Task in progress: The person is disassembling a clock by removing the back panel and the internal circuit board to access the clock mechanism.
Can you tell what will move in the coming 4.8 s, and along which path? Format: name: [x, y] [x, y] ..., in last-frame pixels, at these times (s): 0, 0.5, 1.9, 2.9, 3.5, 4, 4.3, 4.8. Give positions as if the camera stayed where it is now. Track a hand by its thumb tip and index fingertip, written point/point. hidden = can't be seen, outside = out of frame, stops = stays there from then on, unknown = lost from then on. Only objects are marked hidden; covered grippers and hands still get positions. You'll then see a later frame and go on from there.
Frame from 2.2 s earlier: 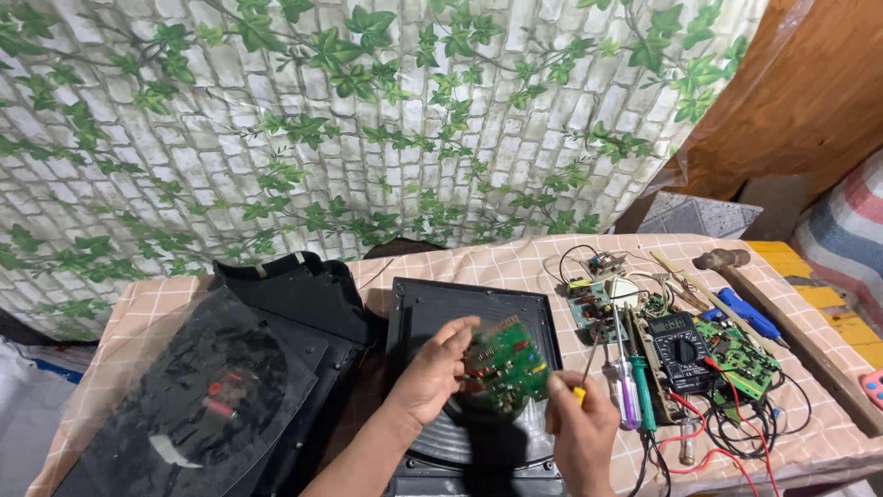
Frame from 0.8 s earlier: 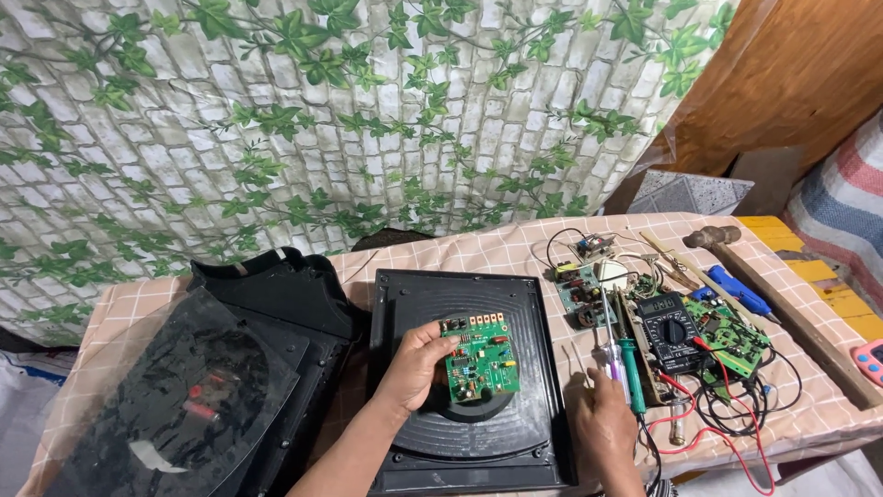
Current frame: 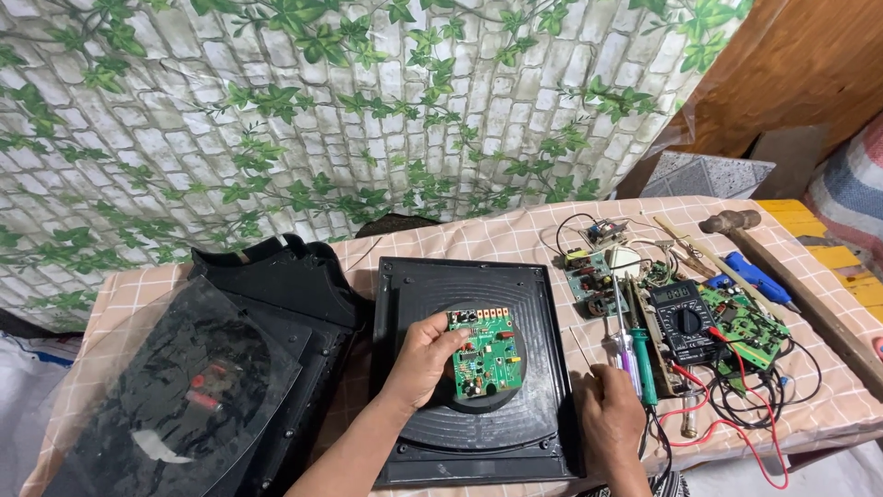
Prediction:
square green circuit board: [486, 353] [493, 372] [528, 371] [515, 365] [475, 350] [451, 328] stops
yellow-handled screwdriver: [589, 369] [569, 409] [587, 410] [574, 400] [543, 397] [586, 380] [577, 378] [582, 391]
left hand: [469, 330]/[434, 345] [473, 342]/[480, 345] [489, 384]/[490, 381] [464, 344]/[475, 328] [438, 319]/[507, 329] [422, 297]/[475, 308] [411, 294]/[468, 306] [416, 299]/[473, 307]
right hand: [583, 376]/[590, 373] [551, 406]/[537, 390] [559, 408]/[560, 391] [546, 401]/[550, 392] [521, 396]/[515, 373] [577, 375]/[585, 378] [576, 375]/[590, 371] [613, 381]/[635, 364]

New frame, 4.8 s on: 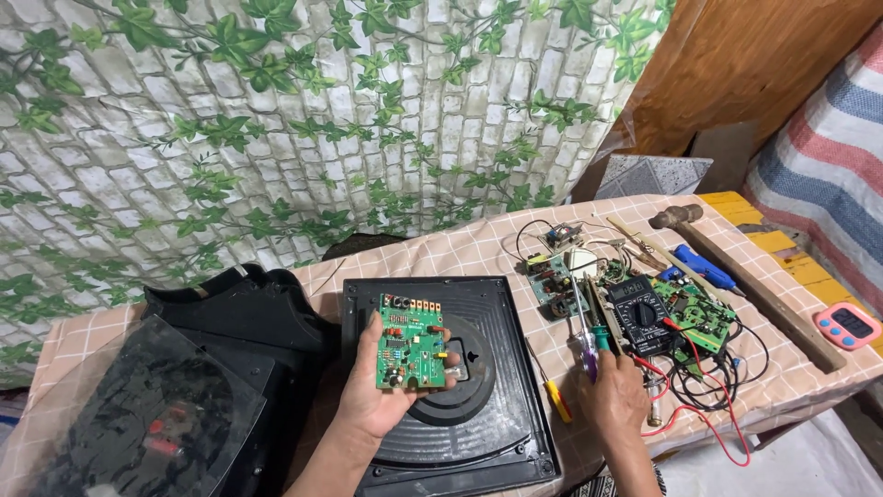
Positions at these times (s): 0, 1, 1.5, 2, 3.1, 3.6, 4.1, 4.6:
square green circuit board: [411, 344] [414, 344] [417, 347] [419, 349] [377, 324] [499, 336] [542, 327] [555, 336]
purple-handled screwdriver: [588, 353] [570, 362] [568, 385] stops
green soldering iron: [603, 341] [597, 343] [589, 328] [590, 324] [601, 353] [605, 355] [603, 330] [597, 348]
left hand: [377, 316]/[436, 320] [382, 316]/[439, 322] [384, 318]/[442, 323] [387, 318]/[447, 327] [343, 301]/[389, 299] [492, 302]/[492, 313] [537, 304]/[510, 288] [458, 302]/[446, 260]
right hand: [582, 379]/[601, 361] [569, 381]/[585, 374] [560, 349]/[575, 342] [550, 309]/[569, 308] [548, 310]/[570, 309] [547, 311]/[565, 308] [556, 307]/[559, 305] [564, 326]/[573, 313]

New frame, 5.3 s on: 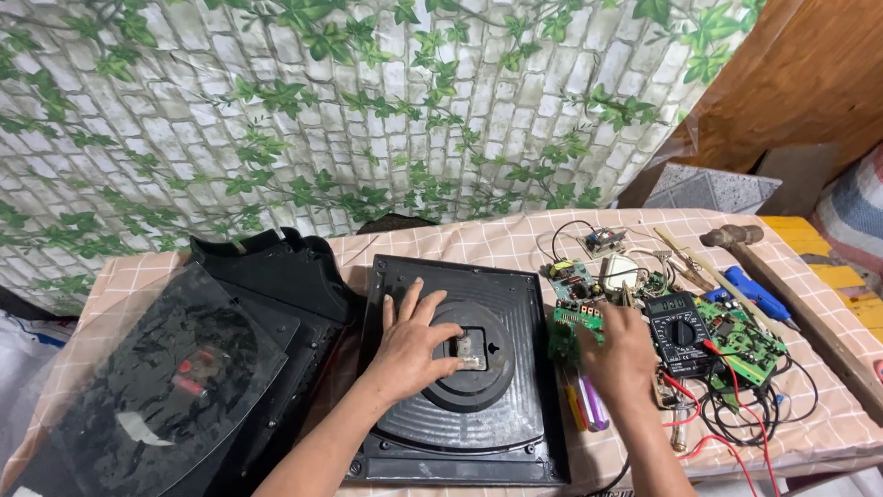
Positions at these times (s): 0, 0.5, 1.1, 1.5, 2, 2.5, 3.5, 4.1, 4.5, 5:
left hand: [459, 368]/[458, 339] [463, 369]/[461, 337] [460, 371]/[464, 341] [459, 369]/[476, 349] [458, 367]/[481, 346] [450, 385]/[471, 356] [399, 400]/[384, 351] [397, 403]/[370, 343] stops
right hand: [573, 331]/[593, 310] [491, 366]/[495, 340] [493, 365]/[497, 341] [493, 365]/[497, 342] [524, 363]/[524, 345] [624, 376]/[638, 361] [626, 380]/[626, 378] [663, 397]/[665, 398] [669, 438]/[679, 446] [686, 454]/[684, 435]

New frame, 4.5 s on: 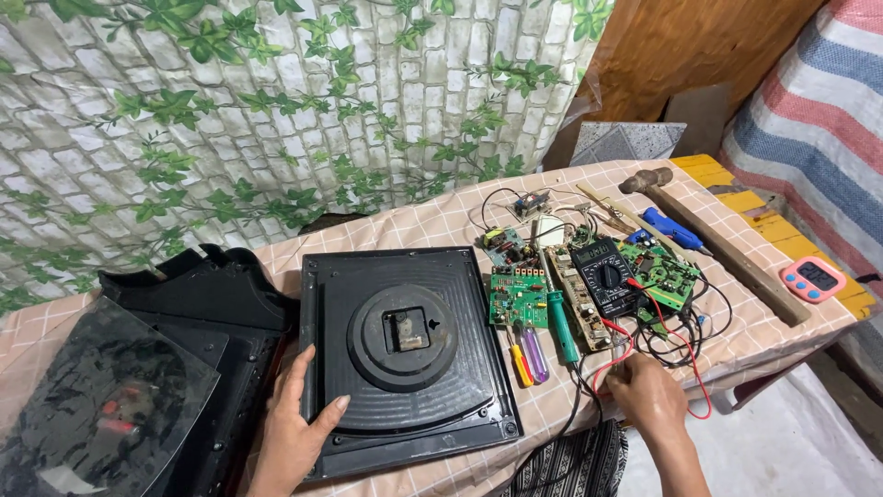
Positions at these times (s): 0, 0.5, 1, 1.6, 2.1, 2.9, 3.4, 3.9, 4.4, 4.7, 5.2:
silver metal screwdriver: [620, 362] [623, 376] [676, 356] [543, 386] [521, 390] [416, 440] [386, 443] [342, 450] [338, 452] [334, 455] [322, 455]
left hand: [344, 396]/[311, 345] [345, 397]/[312, 346] [345, 397]/[312, 347] [328, 396]/[285, 351] [327, 396]/[326, 365] [336, 410]/[326, 366] [338, 412]/[324, 364] [329, 441]/[326, 364] [320, 444]/[321, 364] stops
right hand: [613, 376]/[624, 381] [629, 387]/[627, 371] [676, 357]/[684, 358] [587, 370]/[575, 370] [567, 376]/[557, 374] [444, 455]/[445, 431] [419, 451]/[420, 430] [391, 447]/[378, 428] [369, 453]/[401, 447] [354, 458]/[398, 444] [344, 438]/[387, 424]

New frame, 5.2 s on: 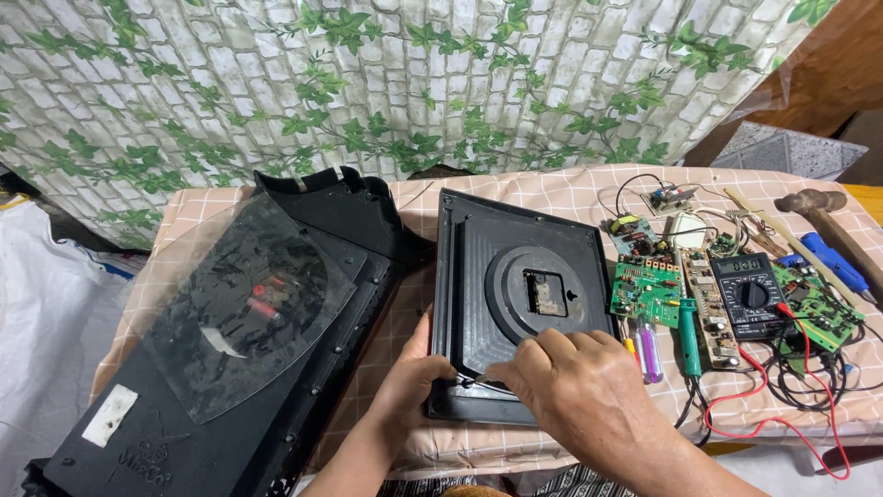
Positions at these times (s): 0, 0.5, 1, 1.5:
right hand: [486, 371]/[533, 370] [522, 381]/[506, 356] [502, 387]/[532, 385] [479, 376]/[519, 373]

